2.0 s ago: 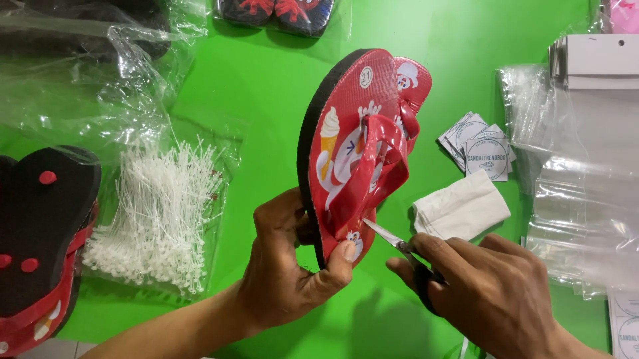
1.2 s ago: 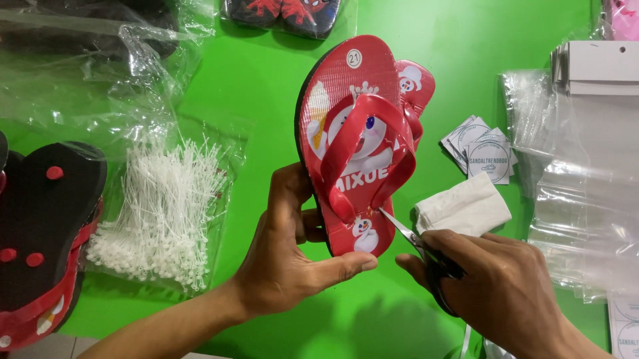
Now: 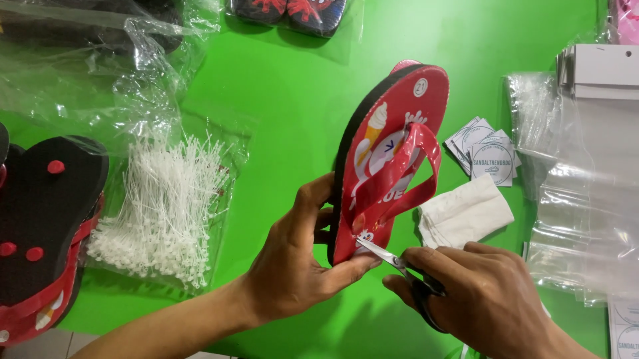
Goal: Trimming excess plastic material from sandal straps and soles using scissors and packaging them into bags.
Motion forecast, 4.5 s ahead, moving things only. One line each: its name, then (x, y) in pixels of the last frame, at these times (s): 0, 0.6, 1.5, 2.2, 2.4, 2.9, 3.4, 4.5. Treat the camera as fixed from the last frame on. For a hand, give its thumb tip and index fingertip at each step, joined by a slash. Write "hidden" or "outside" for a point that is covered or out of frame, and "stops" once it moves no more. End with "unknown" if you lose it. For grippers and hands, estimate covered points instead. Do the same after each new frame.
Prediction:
red flip-flop with black sole: (383, 165) (391, 177) (412, 173) (369, 173) (408, 202) (418, 188) (381, 185) (390, 205)
black-handled scissors: (409, 274) (408, 276) (446, 271) (469, 261) (531, 208) (530, 198) (465, 243) (426, 251)
left hand: (375, 261)/(345, 178) (365, 254)/(356, 182) (340, 226)/(337, 207) (309, 241)/(322, 252) (340, 271)/(343, 273) (368, 260)/(343, 162) (351, 242)/(330, 158) (362, 256)/(354, 183)
right hand: (388, 288)/(407, 269) (392, 280)/(410, 271) (404, 289)/(411, 246) (438, 274)/(430, 246) (491, 231)/(466, 198) (481, 207)/(479, 205) (466, 240)/(457, 219) (431, 243)/(425, 228)

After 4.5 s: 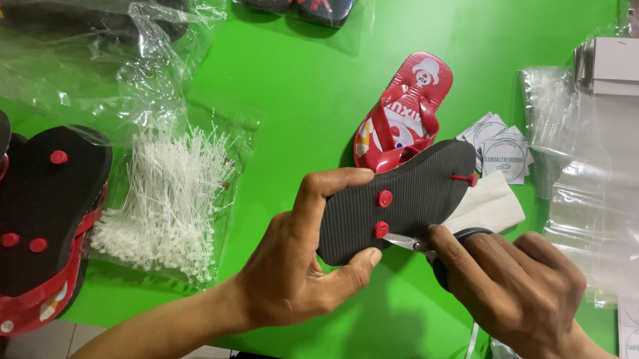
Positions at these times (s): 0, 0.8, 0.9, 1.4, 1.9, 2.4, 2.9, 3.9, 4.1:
red flip-flop with black sole: (399, 202) (385, 197) (383, 198) (376, 199) (371, 199) (430, 179) (428, 174) (398, 194) (401, 195)
black-handled scissors: (434, 250) (421, 264) (419, 265) (419, 269) (424, 274) (469, 254) (481, 251) (430, 288) (433, 287)
left hand: (369, 254)/(363, 179) (352, 216)/(351, 166) (350, 216)/(348, 166) (344, 209)/(344, 166) (342, 210)/(342, 168) (376, 231)/(369, 199) (339, 217)/(364, 182) (359, 248)/(396, 262) (357, 248)/(397, 236)
right hand: (440, 241)/(434, 226) (391, 288)/(419, 262) (389, 289)/(414, 267) (391, 301)/(398, 276) (395, 303)/(403, 282) (456, 246)/(468, 238) (433, 278)/(444, 238) (392, 303)/(404, 233) (396, 303)/(406, 232)

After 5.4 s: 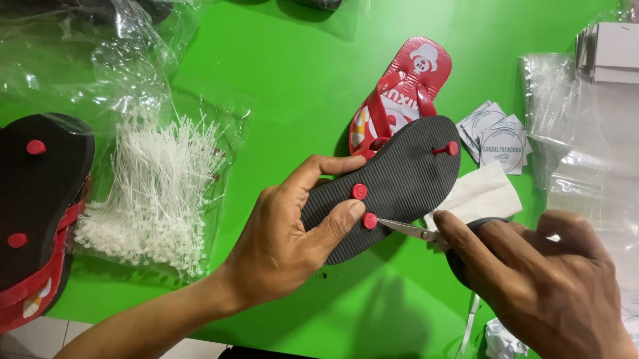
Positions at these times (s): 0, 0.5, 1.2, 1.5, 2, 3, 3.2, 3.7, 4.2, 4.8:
red flip-flop with black sole: (384, 189) (385, 191) (376, 188) (376, 188) (382, 176) (391, 192) (392, 196) (382, 192) (388, 199) (381, 201)
black-handled scissors: (443, 240) (439, 250) (431, 251) (427, 259) (435, 260) (434, 259) (433, 260) (421, 255) (424, 252) (416, 251)
left hand: (359, 207)/(364, 168) (361, 209)/(368, 173) (362, 218)/(368, 158) (363, 229)/(362, 171) (359, 214)/(355, 161) (361, 226)/(364, 174) (365, 227)/(366, 176) (360, 221)/(360, 173) stops
right hand: (469, 235)/(446, 209) (459, 244)/(440, 220) (408, 270)/(427, 239) (401, 287)/(413, 252) (422, 249)/(440, 240) (437, 259)/(451, 246) (438, 270)/(453, 241) (423, 256)/(456, 260) (427, 272)/(450, 241) (415, 276)/(458, 263)

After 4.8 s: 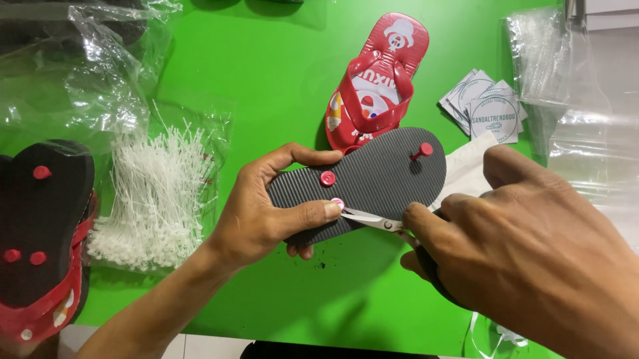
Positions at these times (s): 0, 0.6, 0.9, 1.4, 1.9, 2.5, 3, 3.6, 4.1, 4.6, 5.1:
red flip-flop with black sole: (359, 185) (362, 186) (361, 188) (362, 192) (359, 192) (352, 190) (352, 189) (349, 191) (350, 188) (344, 185) (344, 181)
black-handled scissors: (406, 232) (409, 228) (414, 229) (421, 232) (418, 235) (406, 236) (404, 236) (407, 235) (421, 236) (408, 233) (411, 238)
left hand: (338, 210)/(339, 164) (335, 209)/(338, 166) (332, 211)/(336, 166) (336, 216)/(339, 169) (338, 217)/(339, 172) (339, 214)/(336, 171) (331, 213)/(332, 168) (323, 211)/(330, 167) (329, 214)/(329, 168) (323, 214)/(323, 165) (318, 210)/(320, 160)
right hand: (408, 258)/(449, 240) (427, 234)/(433, 222) (445, 213)/(435, 217) (418, 257)/(440, 224) (416, 254)/(444, 227) (403, 263)/(435, 236) (406, 233)/(435, 242) (414, 235)/(417, 224) (413, 259)/(444, 233) (394, 239)/(424, 225) (394, 242)/(417, 225)

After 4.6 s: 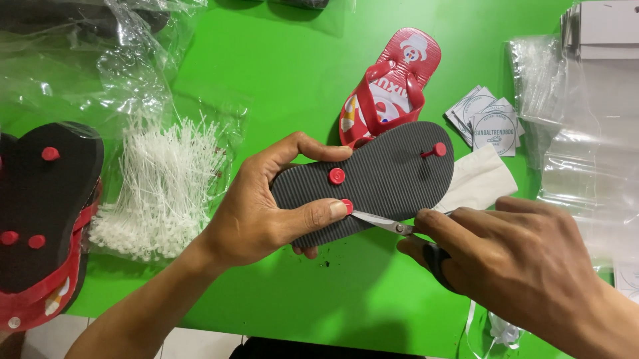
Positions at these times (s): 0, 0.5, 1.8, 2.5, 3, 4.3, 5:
red flip-flop with black sole: (364, 184) (365, 180) (388, 177) (413, 166) (366, 185) (350, 210) (329, 211)
black-handled scissors: (417, 235) (420, 240) (442, 228) (447, 231) (492, 221) (420, 201) (450, 216)
left hand: (345, 210)/(345, 164) (340, 206)/(341, 160) (355, 225)/(350, 168) (355, 219)/(338, 178) (333, 190)/(336, 169) (337, 189)/(335, 192) (350, 198)/(357, 185)
right hand: (403, 241)/(432, 228) (404, 242)/(427, 227) (425, 238)/(449, 223) (421, 233)/(451, 221) (437, 228)/(474, 181) (375, 225)/(374, 192) (459, 227)/(446, 189)

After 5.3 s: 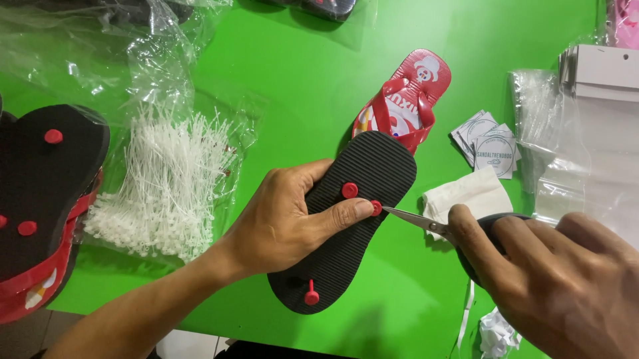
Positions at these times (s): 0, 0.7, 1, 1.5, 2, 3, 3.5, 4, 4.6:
red flip-flop with black sole: (343, 221) (340, 228) (339, 239) (334, 244) (331, 249) (335, 243) (348, 224) (350, 235) (357, 225)
black-handled scissors: (454, 235) (448, 236) (452, 240) (442, 246) (443, 263) (446, 274) (463, 222) (434, 217) (425, 184)
left hand: (372, 209)/(368, 201) (372, 218)/(357, 213) (366, 214)/(375, 209) (360, 208)/(365, 219) (356, 215)/(362, 227) (357, 228)/(353, 230) (362, 216)/(375, 186) (372, 236)/(357, 234) (366, 207)/(375, 185)
right hand: (461, 232)/(459, 209) (490, 235)/(447, 207) (461, 249)/(454, 219) (452, 252)/(438, 236) (438, 272)/(435, 248) (431, 322)/(455, 238) (416, 243)/(425, 196) (392, 233)/(396, 199) (387, 212)/(385, 164)

